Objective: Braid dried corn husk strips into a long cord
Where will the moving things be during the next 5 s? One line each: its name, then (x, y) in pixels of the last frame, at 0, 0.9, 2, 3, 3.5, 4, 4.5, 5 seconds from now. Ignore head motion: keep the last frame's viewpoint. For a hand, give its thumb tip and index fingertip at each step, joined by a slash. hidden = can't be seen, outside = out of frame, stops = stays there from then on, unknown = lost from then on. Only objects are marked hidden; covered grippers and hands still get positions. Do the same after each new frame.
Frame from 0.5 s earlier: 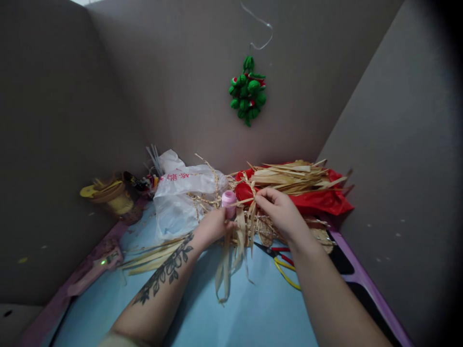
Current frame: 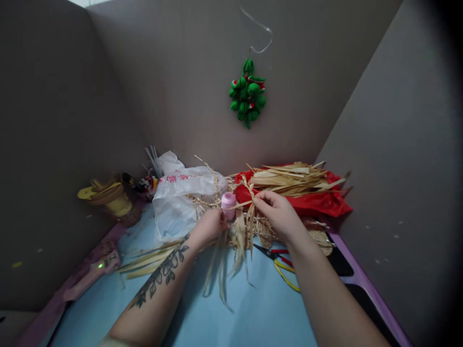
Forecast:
corn husk braid with loose ends: (252, 200) (236, 207) (237, 209) (235, 210) (236, 208) (233, 202) (230, 203) (233, 205)
left hand: (228, 227)/(227, 222) (238, 209)/(236, 211) (233, 205)/(230, 207) (240, 213)/(237, 215) (235, 212)/(233, 219) (233, 202)/(232, 211) (225, 196)/(225, 204) (231, 199)/(232, 208)
right hand: (252, 199)/(255, 205) (236, 207)/(238, 213) (238, 213)/(238, 216) (239, 214)/(236, 217) (237, 212)/(238, 210) (237, 209)/(240, 200) (236, 216)/(242, 219) (249, 200)/(250, 188)

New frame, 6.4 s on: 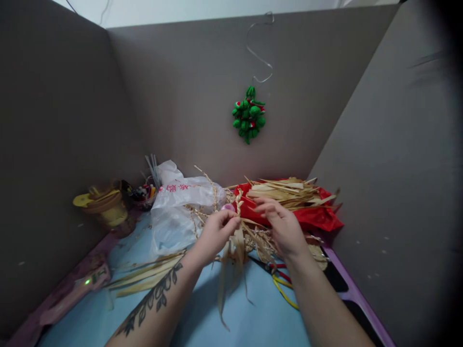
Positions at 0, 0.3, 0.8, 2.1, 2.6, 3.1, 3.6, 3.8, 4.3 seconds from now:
left hand: (239, 218)/(240, 228) (239, 217)/(239, 225) (237, 218)/(235, 223) (237, 221)/(241, 221) (246, 234)/(254, 231) (240, 223)/(242, 226) (241, 222)/(237, 230) (237, 220)/(235, 226) (234, 211)/(231, 220)
right hand: (264, 206)/(255, 210) (246, 220)/(243, 213) (240, 224)/(236, 227) (241, 219)/(242, 226) (245, 216)/(244, 222) (238, 219)/(241, 225) (242, 220)/(244, 227) (240, 220)/(242, 222) (237, 219)/(235, 213)

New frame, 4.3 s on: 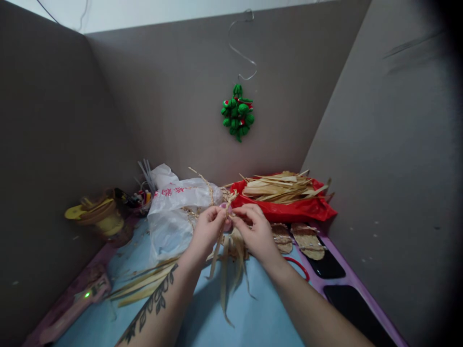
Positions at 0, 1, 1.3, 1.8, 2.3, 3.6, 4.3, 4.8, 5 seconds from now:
corn husk braid with loose ends: (230, 213) (238, 214) (238, 217) (242, 216) (252, 215) (236, 225) (229, 227) stops
long dried corn husk strip: hidden hidden hidden hidden hidden (228, 282) (258, 278) (259, 272) (260, 268)
left hand: (230, 210)/(228, 219) (216, 203)/(216, 198) (237, 219)/(239, 218) (230, 214)/(232, 209) (228, 244)/(223, 236) (204, 230)/(202, 231) (228, 232)/(224, 229) (231, 231)/(224, 229) (233, 235)/(227, 226)
right hand: (233, 218)/(230, 212) (238, 216)/(242, 222) (238, 218)/(242, 224) (244, 217)/(248, 222) (253, 216)/(257, 220) (234, 230)/(240, 233) (227, 232)/(233, 237) stops

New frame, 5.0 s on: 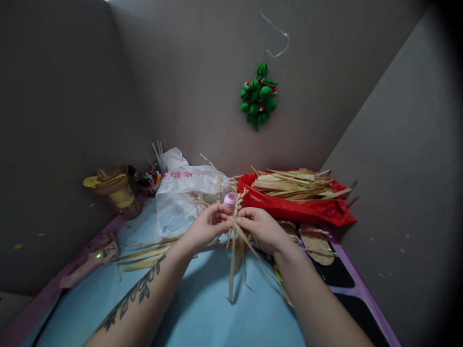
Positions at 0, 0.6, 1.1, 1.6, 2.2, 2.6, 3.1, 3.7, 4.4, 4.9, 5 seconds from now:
long dried corn husk strip: (260, 260) (262, 268) (261, 263) (256, 264) (269, 263) (262, 271) (253, 263) (253, 267) (252, 264) (255, 263) (256, 263)
left hand: (237, 223)/(231, 214) (230, 221)/(233, 222) (231, 221)/(229, 221) (231, 223)/(232, 222) (229, 223)/(228, 225) (229, 222)/(229, 222) (231, 222)/(228, 223) (227, 221)/(226, 224) (236, 226)/(232, 228) (232, 222)/(227, 229) (234, 219)/(229, 227)

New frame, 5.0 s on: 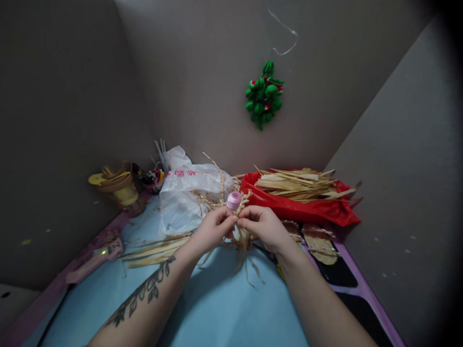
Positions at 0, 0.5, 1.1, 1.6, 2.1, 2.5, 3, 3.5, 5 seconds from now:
corn husk braid with loose ends: (237, 217) (238, 217) (233, 213) (230, 209) (236, 214) (237, 214) (240, 212) (235, 214) (229, 207)
long dried corn husk strip: (261, 262) (264, 261) hidden hidden hidden hidden hidden hidden (240, 269)
left hand: (239, 218)/(233, 226) (238, 222)/(235, 229) (232, 215)/(230, 223) (231, 207)/(227, 217) (232, 217)/(234, 223) (233, 217)/(235, 225) (232, 221)/(240, 216) (235, 218)/(233, 226) (232, 210)/(229, 215)
right hand: (237, 222)/(239, 224) (242, 223)/(241, 226) (233, 218)/(234, 220) (235, 212)/(232, 209) (237, 215)/(239, 221) (241, 216)/(239, 220) (240, 212)/(242, 218) (236, 216)/(238, 221) (231, 217)/(229, 206)

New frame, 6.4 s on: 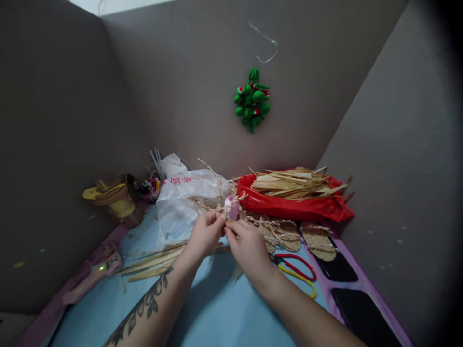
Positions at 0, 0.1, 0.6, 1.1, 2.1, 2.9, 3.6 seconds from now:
corn husk braid with loose ends: (226, 219) (223, 219) (232, 217) (227, 216) (232, 218) (240, 216) (233, 218)
left hand: (227, 216)/(224, 227) (225, 213)/(221, 224) (232, 218)/(231, 226) (225, 216)/(226, 225) (227, 222)/(231, 224) (232, 233)/(245, 223) (232, 221)/(232, 228)
right hand: (228, 228)/(220, 229) (225, 231)/(218, 223) (231, 220)/(231, 225) (229, 225)/(227, 221) (237, 221)/(235, 226) (239, 214)/(242, 220) (235, 219)/(235, 223)

